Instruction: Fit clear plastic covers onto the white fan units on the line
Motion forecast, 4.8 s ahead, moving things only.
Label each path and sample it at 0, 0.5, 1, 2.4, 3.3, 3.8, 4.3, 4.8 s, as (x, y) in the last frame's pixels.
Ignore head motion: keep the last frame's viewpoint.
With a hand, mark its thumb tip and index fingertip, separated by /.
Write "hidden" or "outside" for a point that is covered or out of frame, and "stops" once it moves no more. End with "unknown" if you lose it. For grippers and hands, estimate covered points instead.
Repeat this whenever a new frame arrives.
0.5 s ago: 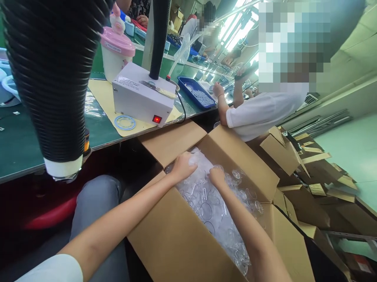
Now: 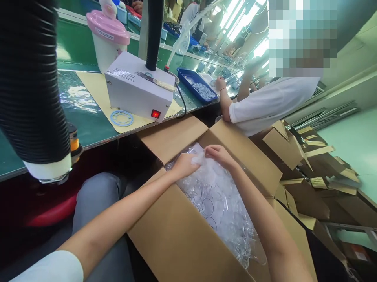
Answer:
thin translucent plastic wrapping: (201, 166) (204, 172) (206, 175) (206, 176) (203, 178) (205, 175) (201, 182) (201, 183)
left hand: (201, 165)/(200, 166) (196, 167)/(199, 166) (198, 169)/(201, 164) (211, 174)/(206, 172) (209, 171)/(203, 173) (208, 159)/(202, 163) (207, 171)/(202, 169) (209, 182)/(213, 168)
right hand: (202, 153)/(202, 153) (210, 161)/(211, 158) (212, 159)/(213, 157) (210, 168)/(209, 171) (215, 167)/(217, 164) (223, 162)/(218, 167) unknown

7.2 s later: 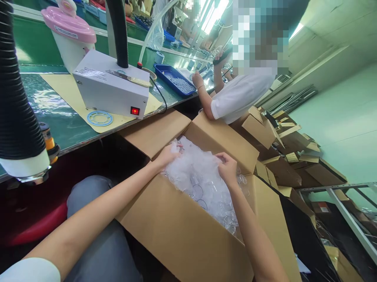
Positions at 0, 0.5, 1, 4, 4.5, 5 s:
thin translucent plastic wrapping: (194, 168) (190, 166) (194, 171) (200, 178) (203, 179) (204, 177)
left hand: (185, 155)/(184, 147) (183, 155)/(180, 156) (193, 168)/(194, 168) (182, 168)/(179, 167) (177, 165)/(177, 167) (181, 163)/(178, 166)
right hand: (215, 160)/(214, 159) (204, 151)/(205, 155) (199, 160)/(196, 159) (227, 183)/(228, 180) unknown

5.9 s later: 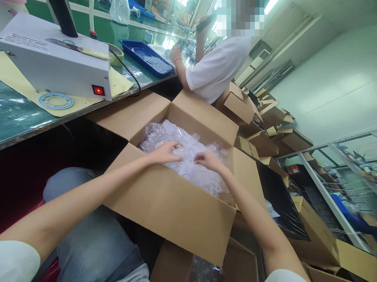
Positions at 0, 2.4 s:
left hand: (182, 160)/(183, 151) (169, 157)/(166, 157)
right hand: (191, 161)/(192, 161) (198, 187)/(198, 183)

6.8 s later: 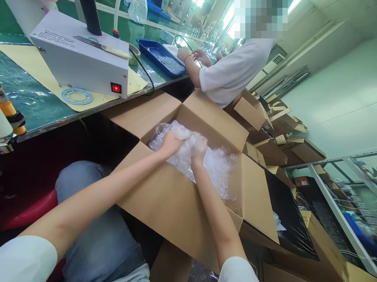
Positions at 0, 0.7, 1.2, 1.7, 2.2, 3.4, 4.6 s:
thin translucent plastic wrapping: (188, 146) (194, 153) (191, 152) (191, 153) (191, 152) (194, 156) (195, 153)
left hand: (190, 139)/(185, 142) (187, 142)/(186, 142) (183, 148)/(183, 147) (185, 150)/(183, 150) (187, 150)/(184, 149) (188, 154)/(183, 153) (186, 148)/(186, 141)
right hand: (194, 134)/(193, 133) (212, 137)/(214, 136) (214, 144)/(216, 143) (208, 143)/(209, 143) (208, 144)/(212, 139) (217, 144)/(217, 142) (219, 153)/(220, 152)

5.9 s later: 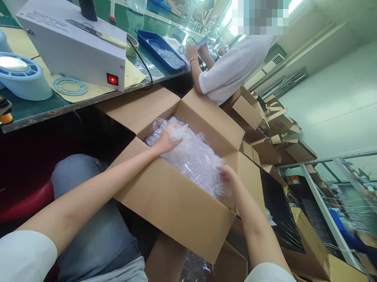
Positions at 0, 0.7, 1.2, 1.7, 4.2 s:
thin translucent plastic wrapping: (187, 147) (186, 152) (189, 151) (188, 156) (190, 155)
left hand: (182, 137)/(178, 133) (186, 156)/(189, 154) (182, 147)/(184, 141) (185, 155)/(180, 155) (203, 148)/(203, 139)
right hand: (215, 163)/(217, 162) (189, 145)/(191, 143) (214, 169)/(215, 168) (221, 166)/(223, 165) (207, 136)/(198, 138)

